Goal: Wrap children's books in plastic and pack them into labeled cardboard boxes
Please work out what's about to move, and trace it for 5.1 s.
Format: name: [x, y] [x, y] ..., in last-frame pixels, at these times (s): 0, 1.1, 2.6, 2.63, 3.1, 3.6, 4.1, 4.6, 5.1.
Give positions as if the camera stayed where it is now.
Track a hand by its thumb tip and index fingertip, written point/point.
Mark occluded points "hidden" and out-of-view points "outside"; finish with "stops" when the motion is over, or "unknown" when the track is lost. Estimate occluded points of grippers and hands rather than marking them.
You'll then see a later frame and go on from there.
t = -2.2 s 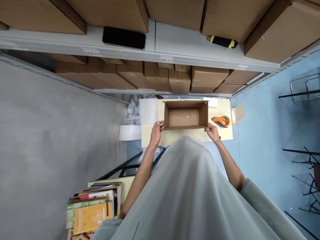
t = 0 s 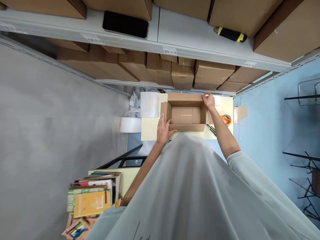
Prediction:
brown cardboard box: [186, 112] [185, 119] [187, 114] stops
book wrapped in white plastic: [150, 105] [148, 105] [190, 128] [190, 128] [187, 126] [186, 130] [187, 122] [189, 112] [185, 114]
left hand: [179, 129]/[171, 119] [152, 106]/[141, 105] [189, 129]/[185, 125] [189, 129]/[185, 125] [187, 129]/[182, 122] [183, 130]/[178, 126] [176, 118]/[180, 120] [172, 118]/[171, 109] [168, 123]/[171, 112]
right hand: [201, 93]/[203, 95] [201, 114]/[205, 110] [201, 121]/[199, 122] [201, 120]/[200, 122] [194, 129]/[197, 121] [194, 129]/[198, 129] [197, 121]/[197, 120] [191, 115]/[188, 115] [187, 115]/[183, 115]

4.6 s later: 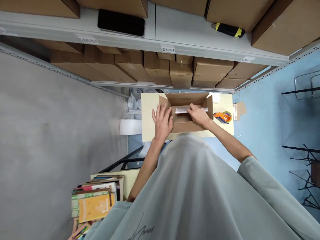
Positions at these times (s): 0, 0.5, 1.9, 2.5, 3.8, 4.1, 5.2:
brown cardboard box: [188, 112] [187, 114] [186, 112] [186, 111] [183, 116] stops
orange and blue tape dispenser: [223, 117] [223, 117] hidden hidden [215, 114] [196, 116] [186, 118]
left hand: [173, 117]/[172, 108] [170, 122]/[172, 111] [175, 124]/[165, 109] [172, 112]/[172, 108] [171, 117]/[168, 114] [171, 118]/[169, 114] [173, 118]/[174, 118]
right hand: [192, 113]/[189, 113] [188, 113]/[184, 114] [205, 96]/[200, 97] [200, 112]/[200, 105] [214, 118]/[216, 117] [197, 121]/[200, 120] [186, 124]/[192, 121]

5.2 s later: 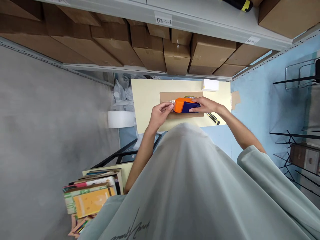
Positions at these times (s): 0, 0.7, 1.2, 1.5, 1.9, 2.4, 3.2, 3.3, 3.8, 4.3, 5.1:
orange and blue tape dispenser: [186, 105] [187, 108] [189, 109] [193, 108] [193, 105] [192, 104] [192, 103] [192, 103] [198, 102] [220, 102] [226, 101]
left hand: [174, 105]/[174, 106] [173, 107]/[171, 108] [163, 109]/[162, 110] [150, 108]/[150, 110] [152, 107]/[152, 109] [157, 108]/[156, 109] [170, 110]/[161, 100] [181, 118]/[169, 97] [186, 118]/[173, 96] [186, 117]/[170, 96] [186, 116]/[170, 96]
right hand: [188, 111]/[193, 109] [189, 112]/[195, 111] [188, 113]/[198, 113] [189, 111]/[201, 111] [187, 107]/[199, 108] [186, 107]/[197, 107] [185, 107]/[196, 105] [185, 107]/[196, 105] [192, 106]/[201, 102] [218, 104]/[224, 104] [225, 103]/[229, 104]

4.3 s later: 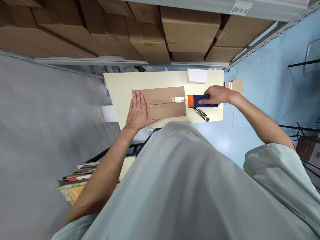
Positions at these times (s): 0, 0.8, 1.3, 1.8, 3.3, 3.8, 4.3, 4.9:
orange and blue tape dispenser: [202, 101] [214, 98] [199, 98] [212, 95] [208, 99] stops
left hand: [162, 119]/[143, 94] [163, 117]/[144, 94] [164, 116]/[144, 94] [165, 117]/[145, 94] [140, 102]/[144, 99] [146, 116]/[142, 109] [143, 107]/[141, 97] [126, 105]/[128, 107]
right hand: [198, 104]/[208, 104] [209, 101]/[216, 101] [193, 101]/[196, 97] [202, 98]/[204, 99] [177, 99]/[180, 96] [173, 116]/[178, 109] [173, 104]/[178, 98] [180, 108]/[184, 104]

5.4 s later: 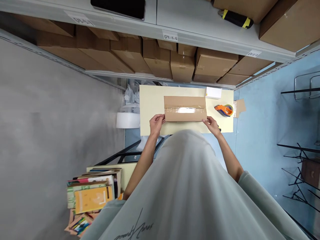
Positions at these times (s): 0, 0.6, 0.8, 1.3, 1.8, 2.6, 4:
left hand: [164, 115]/[163, 117] [163, 116]/[163, 116] [163, 116]/[164, 117] [164, 117]/[164, 117] [179, 117]/[181, 117] [188, 122]/[194, 114] [186, 120]/[193, 112]
right hand: [202, 120]/[203, 118] [201, 121]/[203, 118] [202, 121]/[203, 119] [201, 121]/[203, 119] [197, 119]/[196, 115] [191, 121]/[190, 116] [190, 120]/[188, 116]

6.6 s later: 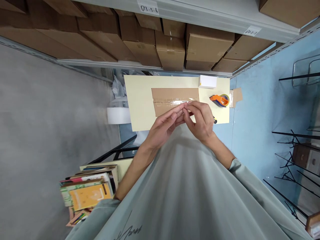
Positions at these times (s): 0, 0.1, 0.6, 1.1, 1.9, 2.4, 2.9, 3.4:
brown cardboard box: [175, 102] [175, 102] [175, 102] [175, 102] [175, 102] [175, 102] [175, 102] [172, 91]
left hand: [176, 113]/[185, 104] [176, 114]/[185, 104] [174, 115]/[183, 105] [176, 118]/[184, 105] [176, 114]/[184, 108] [177, 113]/[177, 115] [158, 96]/[158, 99] [160, 103]/[152, 93]
right hand: [182, 112]/[181, 106] [181, 113]/[181, 106] [181, 112]/[179, 106] [185, 108]/[182, 109] [185, 113]/[186, 112] [191, 110]/[191, 112] [205, 92]/[203, 92] [194, 106]/[194, 104]

